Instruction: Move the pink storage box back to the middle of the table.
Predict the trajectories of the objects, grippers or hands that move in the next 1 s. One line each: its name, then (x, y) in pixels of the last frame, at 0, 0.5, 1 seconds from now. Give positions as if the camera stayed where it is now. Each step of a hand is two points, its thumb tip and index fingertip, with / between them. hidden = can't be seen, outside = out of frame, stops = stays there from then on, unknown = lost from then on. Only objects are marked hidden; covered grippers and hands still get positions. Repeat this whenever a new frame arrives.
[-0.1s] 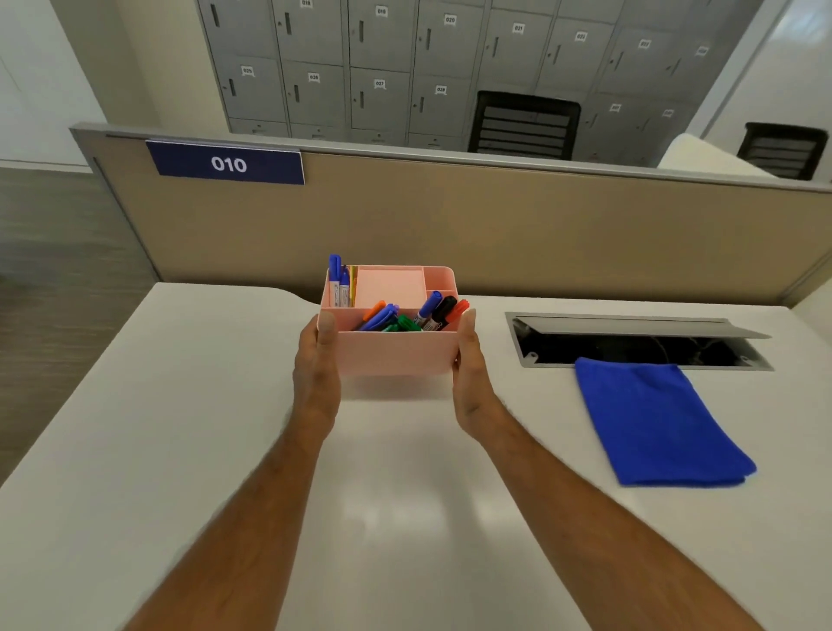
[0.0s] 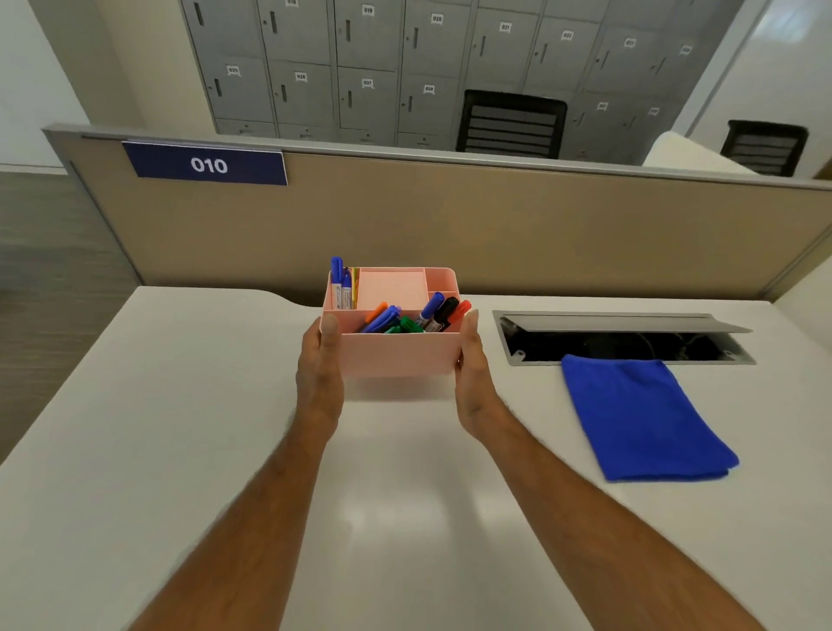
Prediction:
pink storage box with markers: (394, 323) (443, 333) (442, 337)
left hand: (334, 314)/(349, 311) (393, 324)/(394, 321) (398, 328)/(388, 324)
right hand: (467, 311)/(436, 312) (516, 322)/(482, 324) (510, 328)/(485, 331)

